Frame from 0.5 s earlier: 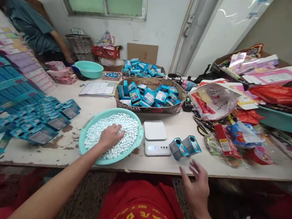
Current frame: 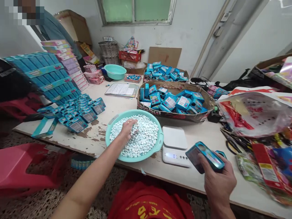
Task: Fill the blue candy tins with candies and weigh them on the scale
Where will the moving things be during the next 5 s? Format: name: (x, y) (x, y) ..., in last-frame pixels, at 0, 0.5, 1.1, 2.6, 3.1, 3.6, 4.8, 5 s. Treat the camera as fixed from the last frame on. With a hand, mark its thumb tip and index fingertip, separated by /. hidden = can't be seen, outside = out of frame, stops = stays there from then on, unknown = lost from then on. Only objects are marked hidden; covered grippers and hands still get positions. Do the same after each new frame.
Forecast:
blue candy tin: (204, 158) (147, 127) (144, 126) (147, 121) (148, 124) (158, 126) (142, 126) (143, 125)
handful of white candies: (135, 128) (133, 114) (138, 117) hidden hidden hidden hidden hidden
left hand: (138, 120)/(137, 121) (132, 102)/(133, 106) (140, 102)/(136, 109) (154, 101)/(150, 104) (157, 76)/(157, 74) (143, 129)/(140, 128) (137, 102)/(133, 109) (138, 102)/(134, 109)
right hand: (200, 153)/(210, 151) (141, 126)/(145, 121) (137, 125)/(140, 120) (142, 119)/(145, 114) (145, 123)/(149, 117) (153, 123)/(158, 118) (137, 126)/(140, 120) (137, 125)/(140, 120)

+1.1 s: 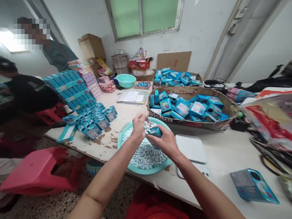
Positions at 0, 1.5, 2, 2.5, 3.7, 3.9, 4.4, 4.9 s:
blue candy tin: (154, 135) (158, 130) (159, 133) (169, 136) (153, 135) stops
left hand: (149, 111)/(145, 117) (165, 109)/(160, 113) (166, 84)/(166, 82) (153, 137)/(150, 136) (147, 111)/(143, 117) (147, 111)/(144, 118) (149, 112)/(144, 115) (153, 111)/(149, 115)
right hand: (147, 134)/(150, 129) (152, 128)/(155, 123) (155, 132)/(159, 125) (164, 133)/(169, 127) (147, 135)/(150, 129) (147, 134)/(150, 129) (147, 134)/(151, 128) (148, 135)/(152, 130)

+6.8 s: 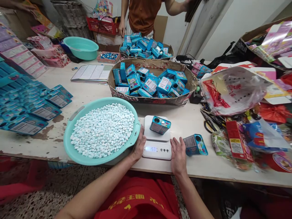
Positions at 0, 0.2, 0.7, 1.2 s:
blue candy tin: (160, 125) (160, 125) (160, 125) (142, 112)
left hand: (144, 135)/(142, 125) (145, 138)/(142, 127) (148, 148)/(152, 146) (120, 104)/(123, 100)
right hand: (180, 142)/(180, 137) (181, 147)/(179, 140) (172, 149)/(180, 140) (138, 114)/(142, 106)

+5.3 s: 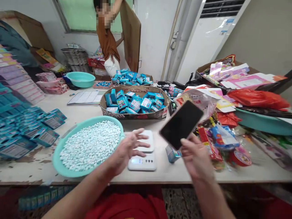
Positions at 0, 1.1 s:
left hand: (135, 135)/(143, 131) (103, 164)/(115, 154)

